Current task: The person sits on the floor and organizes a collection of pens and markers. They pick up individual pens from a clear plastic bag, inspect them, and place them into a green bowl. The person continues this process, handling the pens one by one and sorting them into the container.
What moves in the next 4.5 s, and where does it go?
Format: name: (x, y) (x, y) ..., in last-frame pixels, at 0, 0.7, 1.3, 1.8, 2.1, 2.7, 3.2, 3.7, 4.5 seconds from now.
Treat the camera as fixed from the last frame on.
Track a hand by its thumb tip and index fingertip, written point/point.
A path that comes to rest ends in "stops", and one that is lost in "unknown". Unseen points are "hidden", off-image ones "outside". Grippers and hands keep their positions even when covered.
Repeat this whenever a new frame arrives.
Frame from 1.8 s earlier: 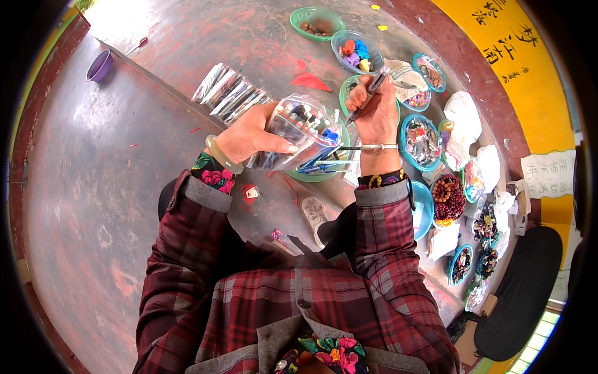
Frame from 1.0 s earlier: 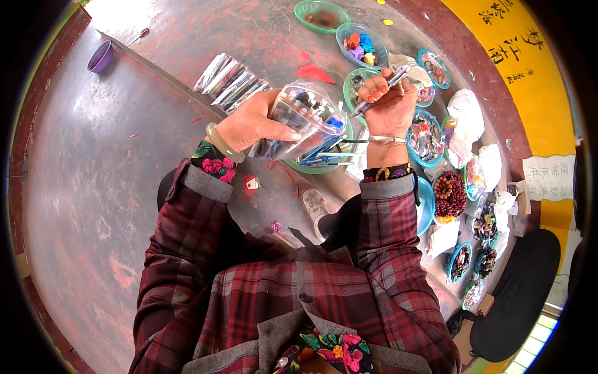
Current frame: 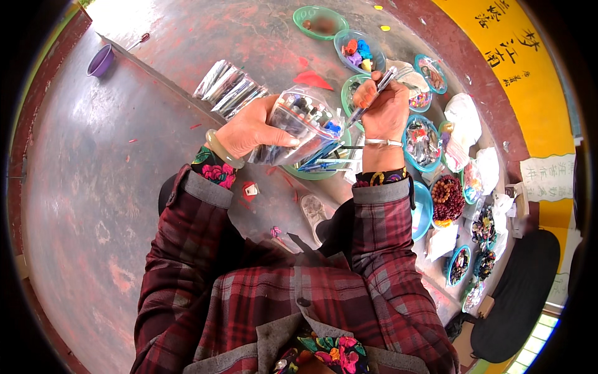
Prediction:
clear plastic bag of pens: (295, 129) (295, 132) (304, 142) stops
multicolor pen with clear barrel: (370, 97) (381, 98) (384, 99) (381, 100) (379, 93) (386, 96) (383, 92) (381, 98) (379, 99)
left hand: (295, 140)/(307, 111) (296, 146)/(310, 117) (302, 160)/(319, 128) stops
right hand: (393, 79)/(378, 75) (413, 87)/(396, 75) (409, 80)/(392, 73) (407, 78)/(387, 71) (405, 78)/(385, 66) (417, 81)/(398, 72) (409, 78)/(392, 68) (406, 76)/(387, 76) (396, 83)/(385, 76)

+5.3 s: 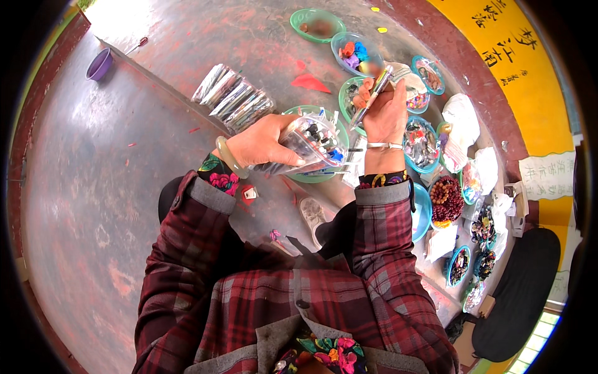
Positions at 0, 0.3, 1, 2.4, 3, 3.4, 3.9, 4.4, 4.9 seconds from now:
multicolor pen with clear barrel: (372, 97) (371, 96) (373, 102) (368, 87) (366, 86) (365, 84) (362, 78) (377, 88) (373, 87)
right hand: (403, 79)/(369, 66) (400, 78)/(369, 64) (398, 85)/(385, 78) (385, 80)/(378, 80) (378, 81)/(370, 83) (381, 80)/(371, 77) (381, 78)/(371, 62) (399, 86)/(389, 62) (389, 80)/(381, 63)

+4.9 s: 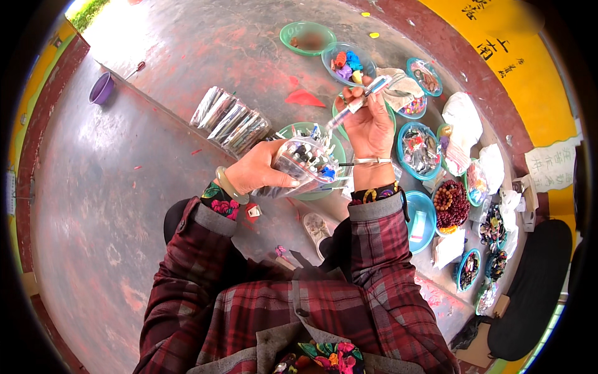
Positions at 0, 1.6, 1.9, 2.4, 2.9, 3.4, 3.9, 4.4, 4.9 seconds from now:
clear plastic bag of pens: (297, 167) (295, 165) (289, 156) (268, 127) (232, 115) (234, 113) (235, 114) stops
multicolor pen with clear barrel: (358, 103) (367, 107) (369, 109) (300, 134) (281, 140) (279, 138) (287, 129) (284, 132) (295, 126)
left hand: (297, 185)/(307, 154) (295, 179)/(307, 150) (293, 159)/(300, 140) (273, 118)/(273, 105) (227, 102)/(225, 91) stops
right hand: (374, 93)/(364, 76) (390, 90)/(366, 86) (405, 92)/(378, 84) (321, 126)/(313, 108) (297, 137)/(293, 118) (289, 131)/(283, 118) (304, 119)/(297, 110) (297, 119)/(289, 113) (319, 106)/(303, 103)

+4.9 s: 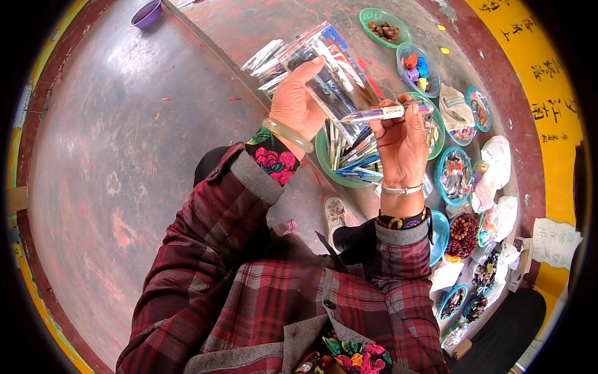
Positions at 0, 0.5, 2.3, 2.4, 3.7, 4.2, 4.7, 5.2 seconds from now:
clear plastic bag of pens: (330, 79) (331, 79) (334, 87) (334, 87) stops
multicolor pen with clear barrel: (386, 113) (413, 121) (410, 119) (410, 121) (421, 129) (423, 121) (418, 115) (416, 118)
left hand: (320, 59)/(328, 49) (321, 60)/(328, 51) (322, 68)/(328, 58) stops
right hand: (418, 105)/(400, 95) (429, 109)/(407, 94) (426, 108)/(410, 113) (427, 108)/(411, 113) (448, 124)/(428, 128) (452, 118)/(420, 95) (438, 111)/(417, 94) (434, 107)/(418, 104)

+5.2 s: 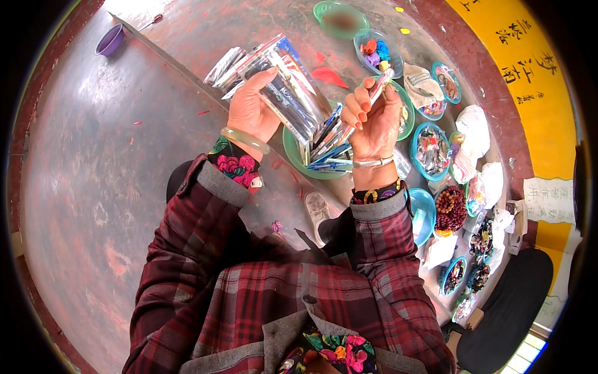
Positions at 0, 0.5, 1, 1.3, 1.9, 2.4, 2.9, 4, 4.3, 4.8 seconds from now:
multicolor pen with clear barrel: (371, 98) (356, 103) (353, 100) (356, 101) (359, 100) (364, 101) (355, 108) (348, 103) stops
left hand: (273, 70)/(276, 60) (274, 70)/(277, 61) (276, 70)/(277, 61) (275, 70)/(276, 62) (274, 71)/(278, 61) (276, 71)/(279, 62) (284, 74)/(290, 64) (286, 74)/(290, 65) (285, 75)/(290, 65) (288, 72)/(292, 60)
right hand: (388, 84)/(371, 84) (375, 81)/(358, 73) (373, 79)/(351, 73) (377, 79)/(347, 78) (374, 82)/(352, 93) (375, 88)/(359, 90) (384, 80)/(361, 80) (378, 79)/(343, 75) (375, 86)/(348, 78) (386, 81)/(349, 71)

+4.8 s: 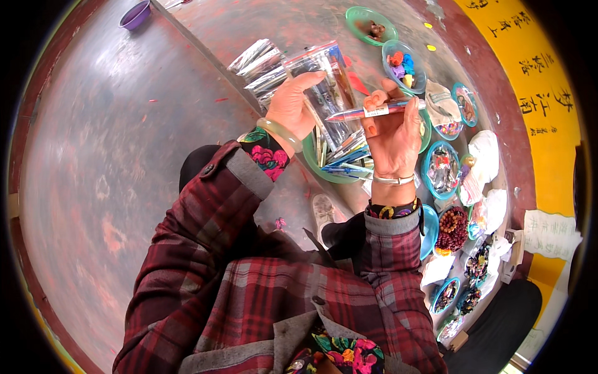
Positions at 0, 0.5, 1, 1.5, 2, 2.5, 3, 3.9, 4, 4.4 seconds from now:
multicolor pen with clear barrel: (376, 110) (362, 112) (362, 113) (363, 113) (372, 103) (394, 109) (389, 112) (392, 112) stops
left hand: (324, 72)/(329, 60) (321, 71)/(329, 64) (320, 69)/(331, 65) (319, 70)/(329, 64) (314, 73)/(323, 65) (315, 77)/(321, 72) (312, 76)/(320, 70) stops
right hand: (419, 98)/(384, 82) (408, 100)/(373, 91) (404, 100)/(371, 94) (405, 98)/(374, 92) (386, 97)/(378, 80) (399, 100)/(388, 89) (409, 95)/(389, 83) (413, 96)/(387, 87) (412, 98)/(388, 86) (414, 99)/(393, 82)

